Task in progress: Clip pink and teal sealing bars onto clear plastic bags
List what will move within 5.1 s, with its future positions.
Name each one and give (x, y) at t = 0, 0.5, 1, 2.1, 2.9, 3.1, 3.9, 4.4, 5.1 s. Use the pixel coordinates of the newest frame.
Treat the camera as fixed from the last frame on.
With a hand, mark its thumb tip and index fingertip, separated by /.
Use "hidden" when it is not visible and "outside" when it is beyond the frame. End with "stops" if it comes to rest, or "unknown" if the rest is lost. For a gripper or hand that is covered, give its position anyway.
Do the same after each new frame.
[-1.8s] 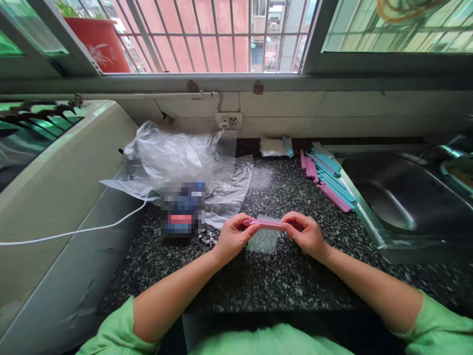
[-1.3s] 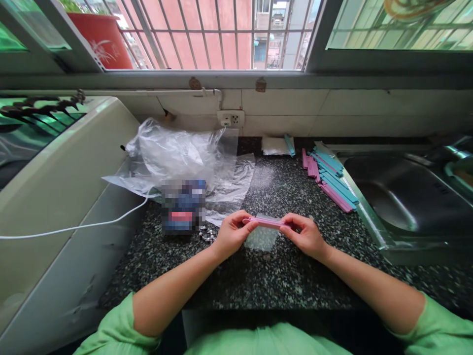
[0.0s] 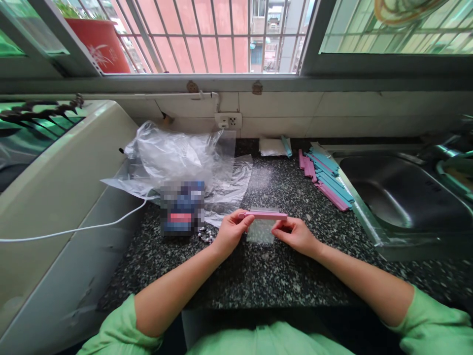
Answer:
short pink sealing clip: (266, 215) (260, 215) (273, 158) (277, 146) stops
small clear plastic bag: (262, 227) (256, 227) (268, 164) (272, 149) stops
small clear plastic bag: hidden hidden hidden hidden hidden hidden (177, 146) (229, 180) (272, 226)
left hand: (255, 215)/(249, 223) (256, 212)/(252, 215) (267, 171)/(268, 174) (268, 160)/(268, 157) (216, 173)/(217, 172) (169, 164)/(169, 157) (171, 149)/(169, 148) (218, 181)/(220, 178) (262, 225)/(260, 228)
right hand: (270, 230)/(274, 234) (275, 221)/(274, 220) (281, 169)/(282, 169) (276, 154)/(280, 156) (228, 168)/(230, 172) (211, 159)/(213, 161) (181, 133)/(181, 136) (240, 181)/(237, 181) (284, 224)/(282, 226)

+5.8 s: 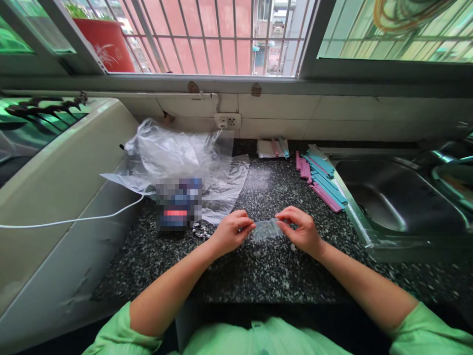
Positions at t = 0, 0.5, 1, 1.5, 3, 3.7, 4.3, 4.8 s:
small clear plastic bag: (266, 229) (268, 233) (261, 220) (261, 222) (267, 221) (263, 228) (257, 241) (259, 238)
left hand: (255, 226)/(254, 233) (255, 226)/(252, 235) (249, 216)/(246, 226) (251, 217)/(247, 227) (253, 222)/(253, 226) (254, 221)/(249, 229) (261, 227)/(256, 232) (261, 227)/(259, 232)
right hand: (278, 221)/(275, 220) (280, 220)/(280, 226) (282, 226)/(279, 223) (277, 227)/(277, 230) (280, 221)/(283, 228) (278, 225)/(279, 231) (270, 236)/(271, 236) (267, 234)/(268, 234)

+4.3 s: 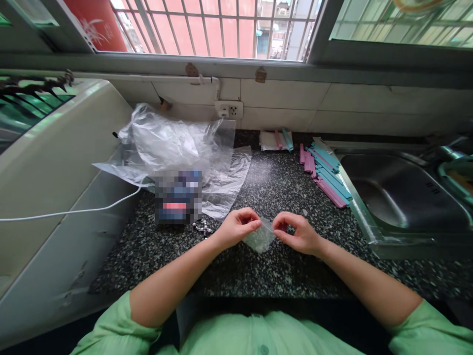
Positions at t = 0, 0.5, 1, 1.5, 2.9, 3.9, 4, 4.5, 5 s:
small clear plastic bag: (260, 236) (262, 233) (263, 233) (267, 232) (268, 221) (266, 230) (266, 230) (266, 229) (271, 224)
right hand: (274, 231)/(275, 231) (271, 229)/(271, 228) (271, 225)/(272, 230) (272, 224)/(273, 228) (275, 219)/(276, 224) (273, 223)/(275, 228) (272, 224)/(274, 228) (273, 224)/(274, 227) (278, 217)/(280, 222)

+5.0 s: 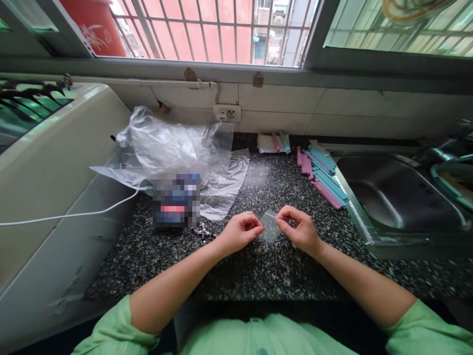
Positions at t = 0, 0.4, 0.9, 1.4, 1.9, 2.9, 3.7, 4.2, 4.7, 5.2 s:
small clear plastic bag: (270, 226) (269, 231) (264, 225) (256, 221) (251, 214) (251, 213) (252, 225) (250, 226) (251, 224) (247, 227)
pink hinged sealing clip: (299, 157) (299, 157) (299, 157) (299, 157) (294, 154) (281, 189) (253, 210) stops
left hand: (263, 228)/(259, 234) (264, 231)/(258, 236) (262, 222)/(259, 229) (255, 219)/(251, 225) (249, 213)/(247, 219) (249, 210)/(252, 213) (252, 216)/(251, 221) (251, 210)/(248, 216) (255, 216)/(253, 214) (243, 201)/(247, 216)
right hand: (276, 218)/(278, 224) (275, 219)/(277, 226) (272, 220)/(275, 227) (288, 181)/(288, 183) (294, 159)/(295, 153) (287, 195)/(288, 194) (268, 219)/(267, 213) (266, 225)/(270, 210) (273, 216)/(271, 214) (273, 219)/(270, 217)

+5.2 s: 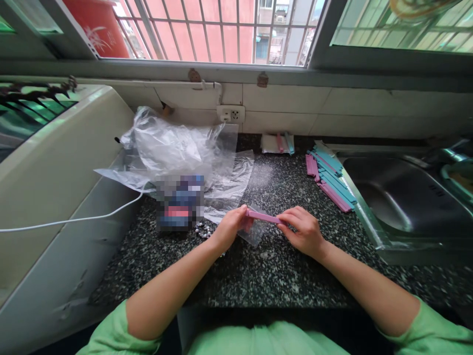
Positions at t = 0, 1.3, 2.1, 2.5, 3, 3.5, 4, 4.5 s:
pink hinged sealing clip: (262, 217) (263, 218) (263, 218) (263, 217) (264, 215) (267, 213) (271, 213) (285, 214)
right hand: (280, 222)/(277, 221) (280, 224)/(276, 222) (281, 224)/(276, 221) (281, 223)/(276, 219) (282, 221)/(278, 216) (285, 218)/(282, 216) (287, 217)/(284, 215) (289, 218)/(287, 216)

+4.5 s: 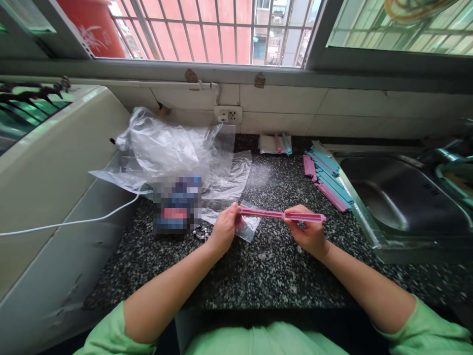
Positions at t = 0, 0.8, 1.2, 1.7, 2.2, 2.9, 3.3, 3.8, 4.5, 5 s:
left hand: (239, 202)/(244, 216) (236, 198)/(241, 210) (239, 202)/(244, 213) (238, 200)/(243, 212) (238, 201)/(243, 212) (256, 216)/(253, 218) (254, 214)/(251, 216) (251, 212)/(245, 223) (250, 210)/(244, 219) (253, 212)/(246, 219)
right hand: (287, 218)/(284, 216) (289, 215)/(288, 210) (285, 215)/(286, 212) (280, 215)/(280, 213) (279, 217)/(280, 216) (279, 218)/(281, 218) (278, 221)/(278, 221) (275, 224)/(277, 222) (279, 222)/(279, 220) (279, 222)/(279, 223)

